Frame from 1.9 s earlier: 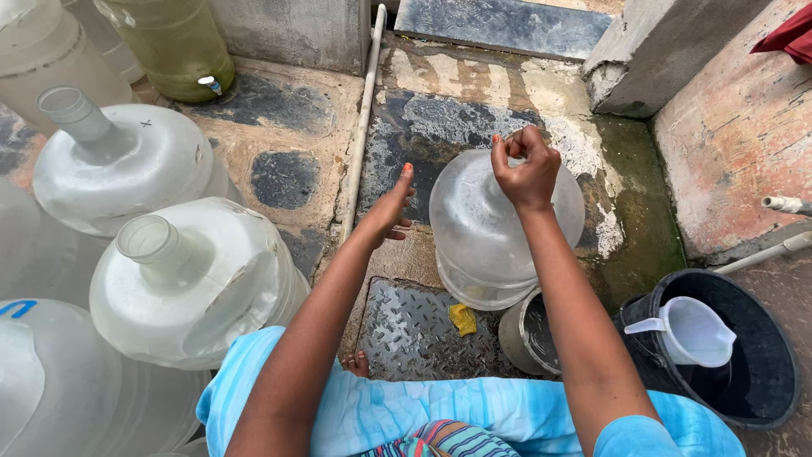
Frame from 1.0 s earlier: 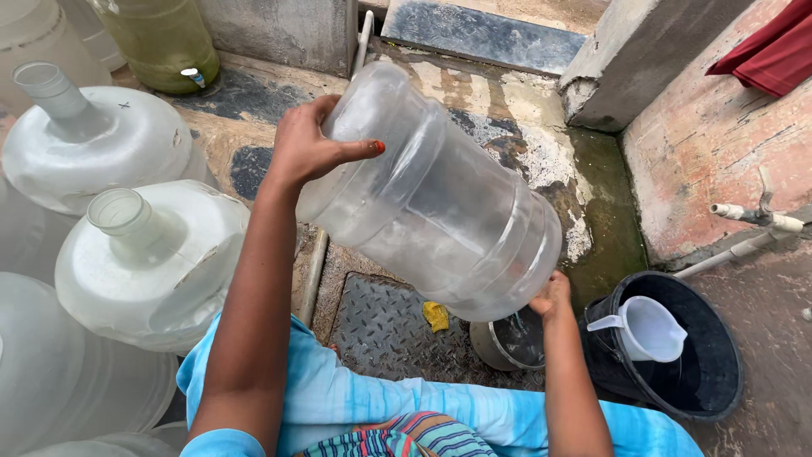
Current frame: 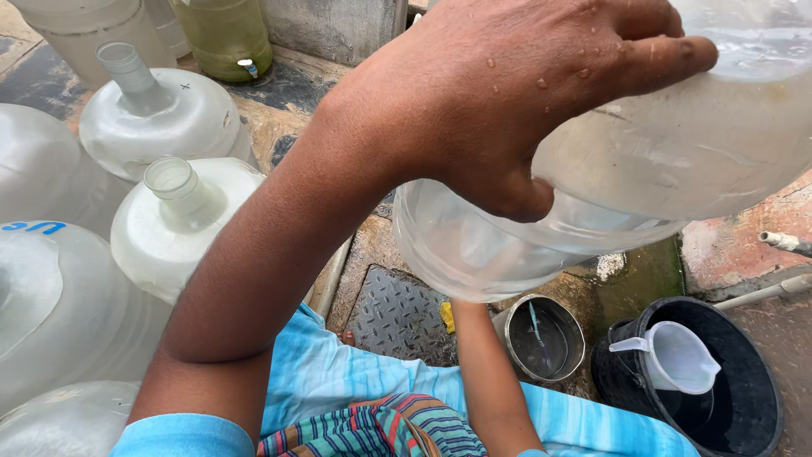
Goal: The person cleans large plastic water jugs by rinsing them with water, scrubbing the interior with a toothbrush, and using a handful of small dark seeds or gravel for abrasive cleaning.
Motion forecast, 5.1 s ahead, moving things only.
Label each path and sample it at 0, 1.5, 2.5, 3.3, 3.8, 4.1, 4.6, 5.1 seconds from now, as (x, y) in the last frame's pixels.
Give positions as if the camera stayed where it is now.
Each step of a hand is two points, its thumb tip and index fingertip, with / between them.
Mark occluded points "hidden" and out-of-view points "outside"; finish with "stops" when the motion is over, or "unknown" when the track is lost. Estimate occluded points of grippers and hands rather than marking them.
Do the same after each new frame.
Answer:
clear plastic water jug: (609, 159) (595, 131) (595, 104) (540, 101) (588, 96) (567, 120) (526, 52) (515, 19)
left hand: (527, 174)/(716, 37) (550, 240)/(537, 217) (503, 233)/(493, 218) (509, 225)/(496, 208) (503, 236)/(491, 221) (513, 231)/(499, 216) (482, 191)/(467, 176) (472, 172)/(462, 156)
right hand: (468, 225)/(453, 213) (520, 220)/(510, 209) (485, 220)/(476, 211) (492, 223)/(484, 214) (483, 226)/(477, 219) (477, 224)/(470, 217) (572, 239)/(565, 225) (519, 261)/(519, 260)

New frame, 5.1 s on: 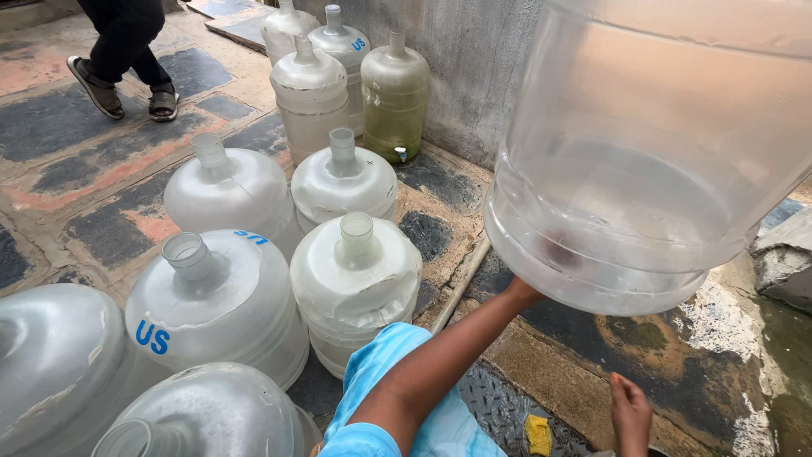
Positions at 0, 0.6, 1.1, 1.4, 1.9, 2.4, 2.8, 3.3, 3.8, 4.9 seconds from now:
clear plastic water jug: (647, 146) (639, 161) (651, 172) (655, 184) (669, 208) (669, 218) (711, 189) (737, 193) (713, 212) (684, 220)
left hand: (580, 271)/(572, 254) (574, 266)/(562, 248) (581, 281)/(570, 261) (580, 288)/(569, 267) (597, 304)/(580, 274) (604, 301)/(600, 276) (635, 286)/(639, 270) (597, 252)/(618, 257) (594, 268)/(613, 279) (531, 183)/(558, 163)
right hand: (615, 375)/(614, 375) (575, 244)/(562, 227) (555, 259)/(554, 245) (560, 267)/(563, 253) (564, 274)/(569, 261) (580, 300)/(585, 290) (625, 293)/(624, 277) (674, 259)/(682, 244) (639, 275)/(650, 265) (619, 294)/(640, 285)

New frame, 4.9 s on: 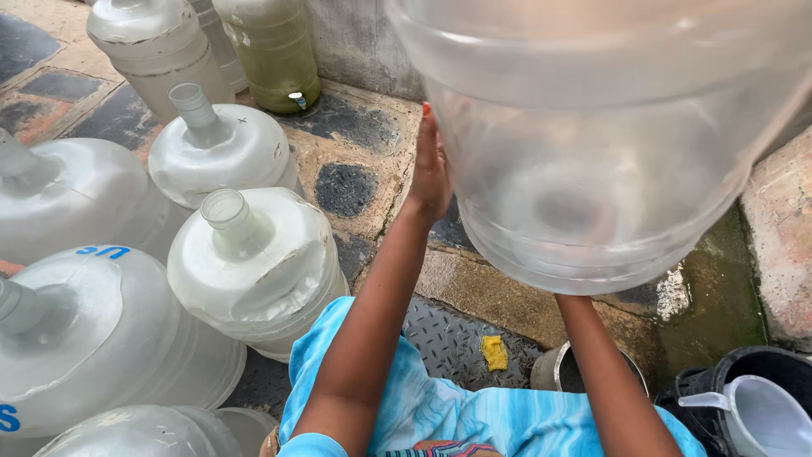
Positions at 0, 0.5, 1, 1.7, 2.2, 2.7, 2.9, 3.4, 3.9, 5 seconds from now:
clear plastic water jug: (596, 127) (531, 140) (572, 131) (565, 89) (596, 90) (595, 89) (620, 105) (689, 235) (708, 226) (568, 54)
left hand: (420, 120)/(453, 87) (378, 117)/(413, 93) (416, 141)/(442, 131) (500, 202)/(516, 201) (507, 201)/(536, 203) (490, 186)/(510, 182) (502, 194)/(527, 193) (594, 320)/(623, 308) (600, 266)/(615, 280) (473, 181)/(493, 183)
right hand: (545, 221)/(564, 205) (526, 235)/(545, 208) (532, 214)/(558, 194) (512, 184)/(517, 180) (542, 169)/(546, 174) (505, 181)/(512, 174) (530, 180)/(541, 167) (608, 231)/(624, 213) (626, 249)/(643, 235) (470, 191)/(492, 175)

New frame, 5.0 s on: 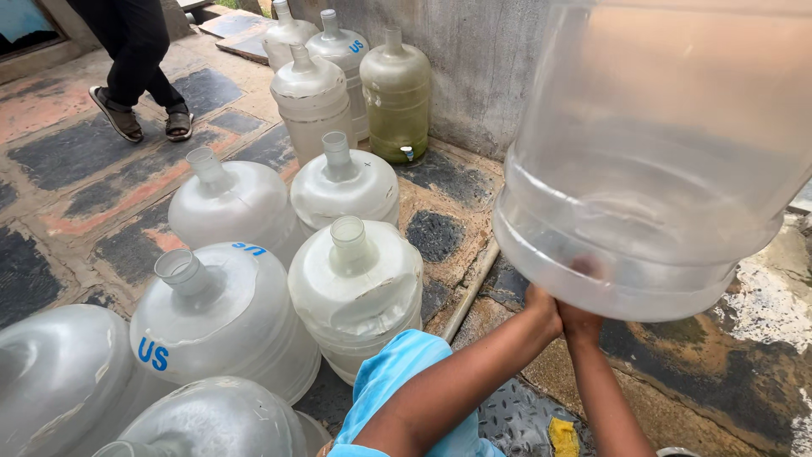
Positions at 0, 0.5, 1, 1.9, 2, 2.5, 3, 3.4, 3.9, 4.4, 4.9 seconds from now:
clear plastic water jug: (660, 152) (648, 164) (667, 182) (674, 175) (663, 183) (666, 190) (717, 201) (748, 193) (767, 234) (771, 223) (654, 213)
left hand: (554, 252)/(574, 258) (562, 267)/(581, 270) (579, 263)/(588, 261) (583, 258)/(596, 262) (582, 257)/(595, 263) (579, 255)/(598, 261) (578, 263)/(601, 269) (578, 270)/(597, 278) (591, 275)/(605, 275) (606, 281)/(622, 289) (516, 203)/(548, 202)
right hand: (550, 260)/(573, 250) (568, 274)/(603, 253) (574, 279)/(605, 264) (586, 270)/(611, 254) (567, 274)/(592, 258) (560, 271)/(583, 254) (613, 264)/(633, 250) (623, 270)/(643, 255) (611, 278)/(629, 266) (619, 280)/(654, 264) (586, 303)/(615, 286)

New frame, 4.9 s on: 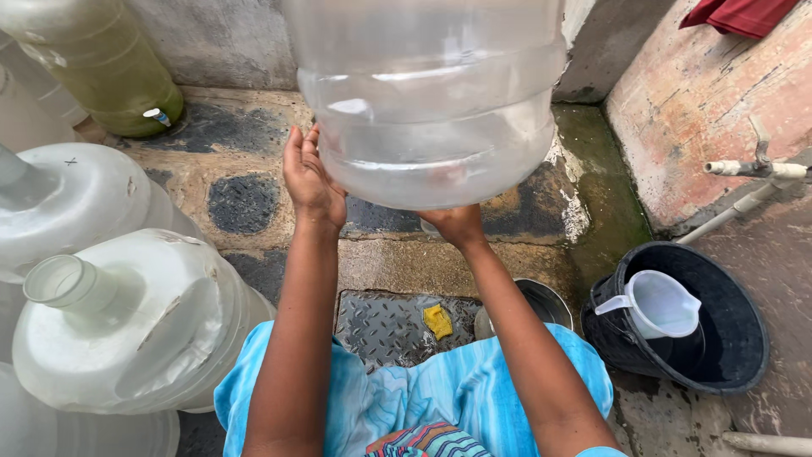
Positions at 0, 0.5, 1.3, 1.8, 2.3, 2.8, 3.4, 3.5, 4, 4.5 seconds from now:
clear plastic water jug: (431, 89) (504, 103) (389, 120) (538, 108) (403, 129) (541, 131) (513, 143) (544, 140) (377, 145) (524, 129)
left hand: (290, 131)/(328, 115) (344, 127)/(353, 98) (245, 142)/(296, 94) (266, 125)/(317, 86) (244, 144)/(300, 98) (283, 121)/(311, 81) (340, 146)/(334, 105) (347, 151)/(374, 97) (215, 153)/(264, 99) (273, 147)/(348, 96)
right hand: (411, 207)/(430, 177) (430, 189)/(457, 159) (423, 204)/(464, 166) (453, 187)/(469, 161) (431, 204)/(457, 159) (445, 190)/(475, 146) (442, 183)/(479, 140) (447, 181)/(482, 139) (414, 211)/(440, 161) (441, 187)/(474, 142)

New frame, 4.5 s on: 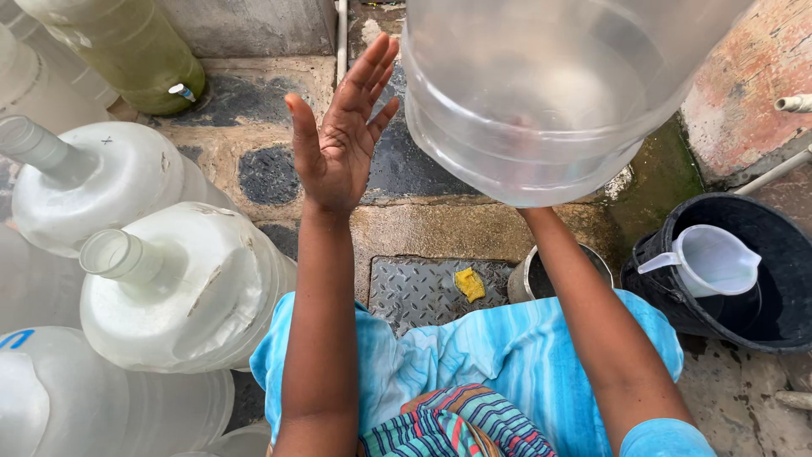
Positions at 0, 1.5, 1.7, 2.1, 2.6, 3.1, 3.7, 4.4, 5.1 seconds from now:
clear plastic water jug: (558, 83) hidden outside outside outside hidden hidden hidden hidden
dented whitish plastic water jug: (184, 289) (184, 289) (184, 289) (184, 289) (184, 289) (393, 187) (464, 169) (443, 163) (459, 175)
left hand: (292, 111)/(366, 54) (648, 347)/(658, 302) (610, 351)/(610, 312) (618, 384)/(619, 350) (528, 342)/(533, 308) (379, 144)/(366, 103) (468, 143)/(447, 104) (462, 147)/(438, 107) (501, 166)/(477, 131)

